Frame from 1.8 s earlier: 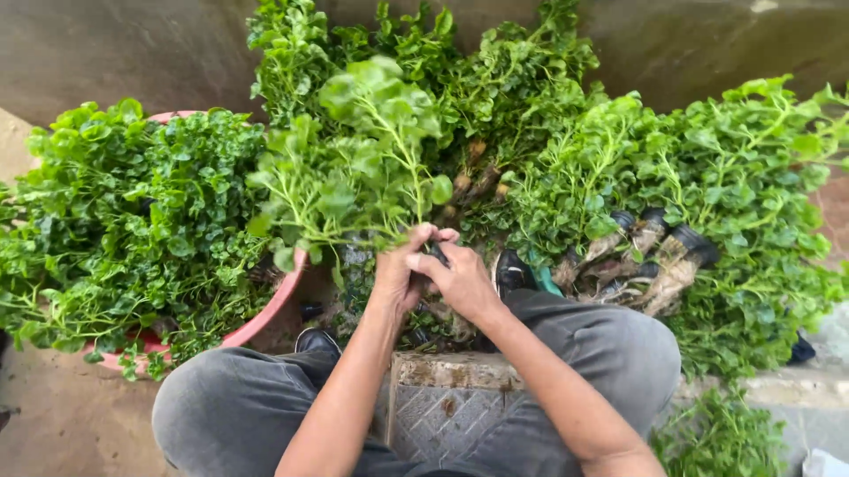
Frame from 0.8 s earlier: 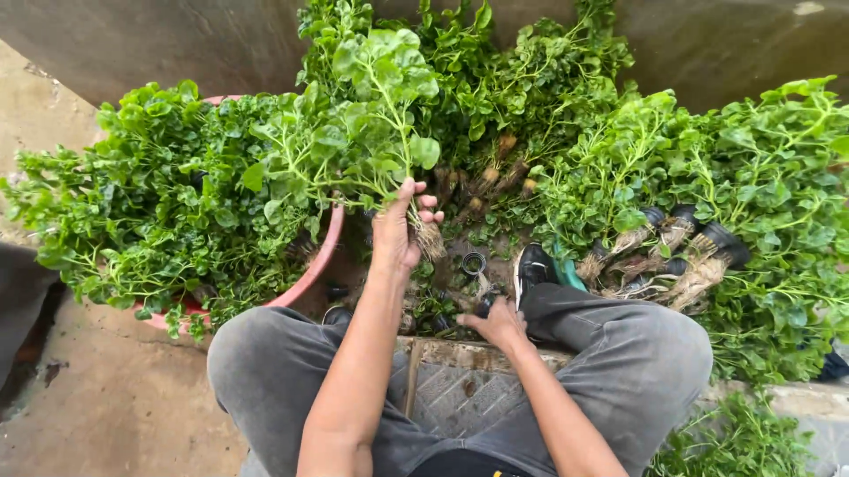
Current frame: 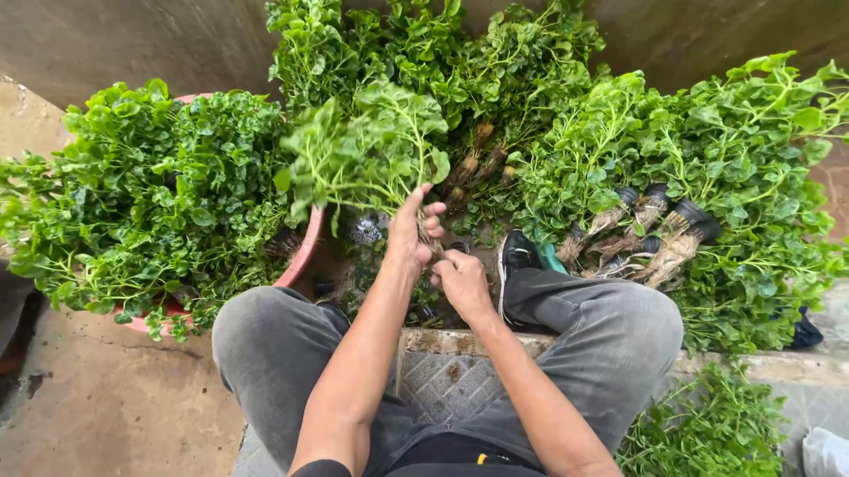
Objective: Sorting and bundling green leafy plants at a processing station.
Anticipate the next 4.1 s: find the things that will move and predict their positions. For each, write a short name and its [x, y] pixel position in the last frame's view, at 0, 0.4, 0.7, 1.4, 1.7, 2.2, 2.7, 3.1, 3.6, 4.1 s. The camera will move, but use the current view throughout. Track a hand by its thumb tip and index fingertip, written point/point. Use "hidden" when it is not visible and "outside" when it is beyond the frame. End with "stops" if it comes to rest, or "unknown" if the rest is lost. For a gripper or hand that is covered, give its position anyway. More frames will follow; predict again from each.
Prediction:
leafy green plant with roots: [371, 156] [384, 135] [361, 89] [368, 126] [363, 121] [317, 73] [499, 83] [564, 4] [522, 69] [538, 56]
left hand: [418, 191]/[428, 187] [423, 164]/[430, 167] [396, 137]/[405, 136] [419, 160]/[419, 162] [421, 161]/[419, 164] [370, 144]/[371, 147] [446, 193]/[422, 155] [362, 156]/[369, 156] [221, 114]/[211, 99] [151, 131]/[136, 123]
right hand: [441, 265]/[438, 271] [465, 276]/[452, 286] [450, 261]/[453, 249] [405, 226]/[398, 231] [410, 230]/[409, 237] [417, 270]/[423, 258] [458, 126]/[458, 125] [507, 38]/[531, 26] [476, 105]/[516, 88] [288, 227]/[298, 194]

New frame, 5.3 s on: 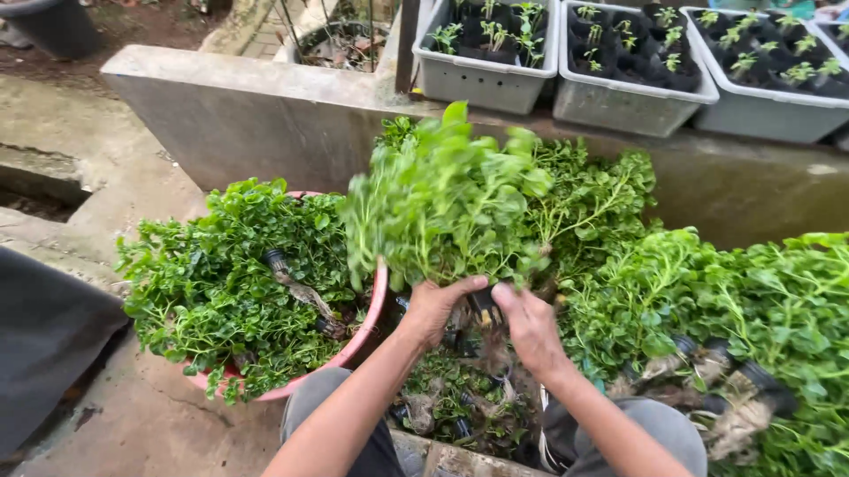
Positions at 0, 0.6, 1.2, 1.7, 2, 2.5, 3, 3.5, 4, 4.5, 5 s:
leafy green plant with roots: [448, 212] [485, 265] [544, 254] [534, 272] [506, 272] [530, 291] [516, 277] [524, 264] [496, 256] [514, 282] [517, 285]
small black net pot: [483, 305] [489, 353] hidden hidden hidden hidden hidden [466, 343] [470, 336] [482, 359] [480, 357]
left hand: [480, 279]/[475, 278] [496, 333]/[482, 331] [498, 320]/[494, 296] [487, 318]/[492, 293] [475, 307]/[484, 283] [486, 322]/[501, 299] [477, 320]/[475, 308] [478, 303]/[488, 313] [477, 308]/[467, 317] [489, 336]/[494, 342] [485, 337]/[488, 344]
right hand: [505, 288]/[494, 292] [526, 296]/[527, 292] [512, 309]/[514, 293] [514, 303]/[523, 286] [534, 307]/[538, 298] [529, 329]/[531, 332] [521, 346]/[521, 344] [534, 311]/[534, 304] [513, 333]/[517, 334] [527, 312]/[523, 305] [506, 334]/[505, 332]

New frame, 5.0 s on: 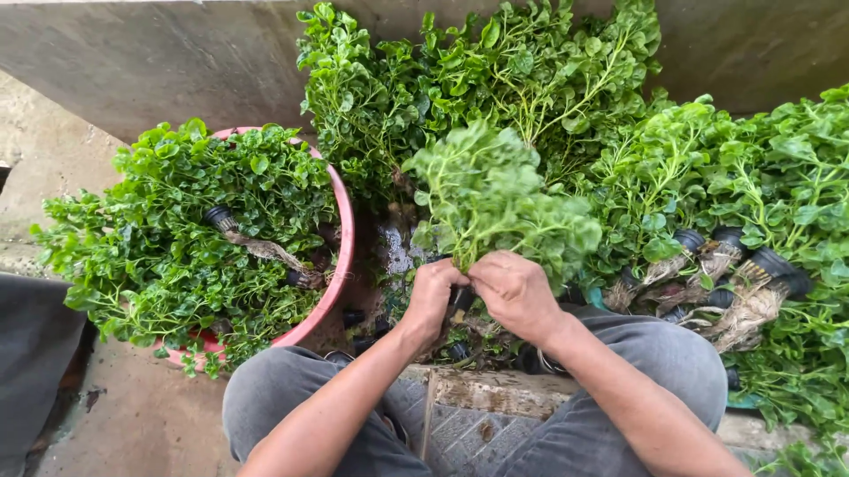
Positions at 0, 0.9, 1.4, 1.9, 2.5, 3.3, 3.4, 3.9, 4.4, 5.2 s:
leafy green plant with roots: [494, 212] [499, 198] [489, 206] [505, 207] [510, 215] [489, 197] [507, 192] [464, 180] [502, 194] [494, 199]
small black net pot: [460, 298] hidden hidden hidden hidden hidden hidden [449, 280] [455, 297] [456, 300]
left hand: [464, 276]/[469, 283] [482, 277]/[478, 259] [468, 278]/[468, 268] [482, 277]/[472, 263] [485, 283]/[470, 268] [468, 264]/[460, 255] [474, 267]/[465, 257] [441, 251]/[447, 248] [453, 244]/[478, 260] [471, 260]/[442, 280]
right hand: [485, 274]/[483, 271] [490, 262]/[488, 250] [492, 259]/[487, 255] [494, 260]/[506, 255] [491, 272]/[490, 266] [506, 270]/[495, 248] [495, 272]/[483, 251] [494, 285]/[496, 270] [493, 268]/[494, 258] [484, 301]/[482, 294]

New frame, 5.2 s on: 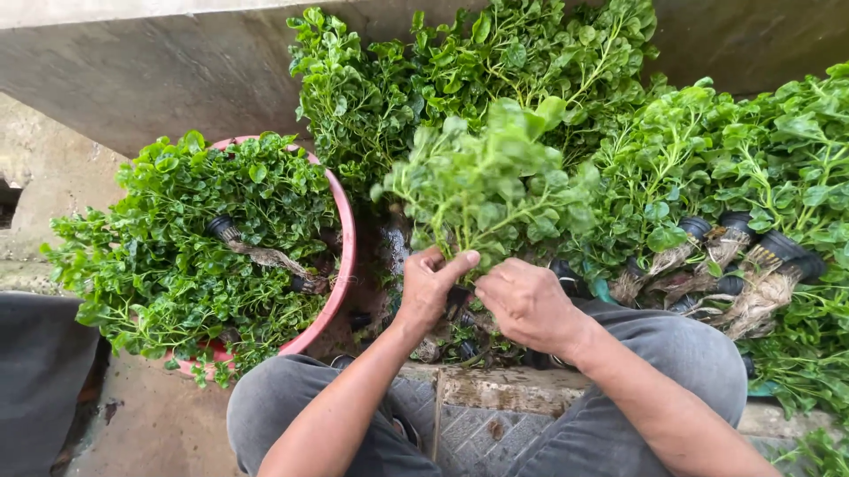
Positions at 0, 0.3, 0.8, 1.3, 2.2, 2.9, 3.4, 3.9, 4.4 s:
leafy green plant with roots: [488, 192] [503, 200] [508, 185] [493, 199] [476, 178] [468, 165] [502, 198] [499, 184] [467, 160]
small black net pot: [456, 297] [454, 300] [450, 305] [443, 291] [434, 296] [423, 286] [443, 300] [441, 298] [427, 286]
left hand: [469, 256]/[441, 277] [475, 260]/[455, 279] [452, 248]/[471, 267] [446, 244]/[460, 263] [435, 238]/[458, 254] [427, 242]/[449, 245] [455, 259]/[459, 271] [446, 261]/[451, 270] [426, 243]/[447, 255]
right hand: [484, 296]/[481, 289] [490, 304]/[499, 312] [480, 277]/[491, 267] [478, 321]/[470, 308] [488, 315]/[488, 282] [478, 305]/[484, 297] [480, 284]/[480, 280] [475, 291]/[476, 287] [473, 304]/[479, 291]

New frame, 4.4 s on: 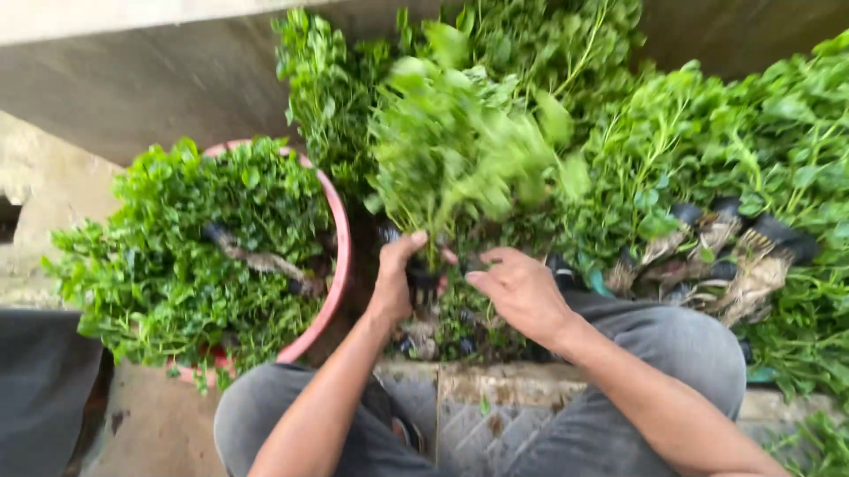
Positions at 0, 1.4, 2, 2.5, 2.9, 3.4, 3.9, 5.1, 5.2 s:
leafy green plant with roots: [458, 152] [369, 162] [454, 150] [535, 168] [484, 172] [459, 212] [587, 90] [333, 183] [307, 168]
small black net pot: [423, 281] [379, 261] [431, 256] [510, 302] [516, 293] [492, 307] [604, 197] [435, 292] [445, 304]
left hand: [419, 238]/[442, 249] [379, 224]/[370, 215] [425, 239]/[419, 194] [510, 270]/[497, 265] [499, 269]/[505, 261] [471, 270]/[477, 272] [453, 334]/[460, 320] [403, 211]/[415, 220] [388, 201]/[403, 209]
right hand: [470, 297]/[476, 284] [488, 319]/[482, 303] [820, 349]/outside [658, 385]/[691, 366] [501, 296]/[518, 261] [487, 298]/[492, 274] [576, 194]/[602, 164] [426, 261]/[424, 278] [432, 279]/[436, 286]

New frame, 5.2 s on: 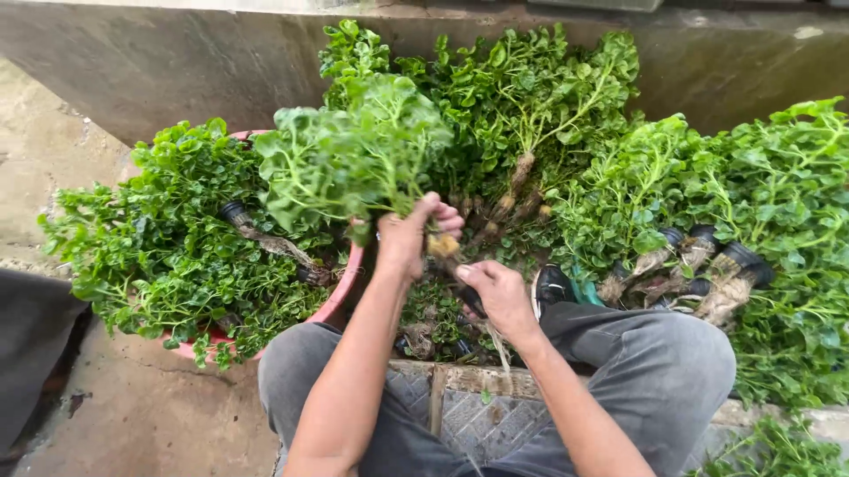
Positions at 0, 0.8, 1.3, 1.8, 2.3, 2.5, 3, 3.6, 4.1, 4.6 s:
leafy green plant with roots: [365, 159] [394, 179] [337, 172] [368, 149] [412, 172] [420, 177] [386, 115] [647, 75] [603, 113] [563, 144]
left hand: [434, 197]/[443, 207] [430, 192]/[444, 190] [399, 171]/[414, 172] [421, 186]/[432, 186] [421, 192]/[436, 199] [437, 201]/[449, 210] [421, 202]/[416, 203] [461, 236]/[445, 215] [371, 208]/[350, 179] [179, 232]/[110, 217]
right hand: [464, 272]/[464, 281] [469, 283]/[460, 291] [488, 301]/[492, 298] [446, 289]/[446, 298] [437, 273]/[432, 278] [444, 288]/[442, 289] [434, 308]/[447, 296] [590, 127]/[596, 122] [557, 158]/[589, 151] [403, 198]/[404, 193]

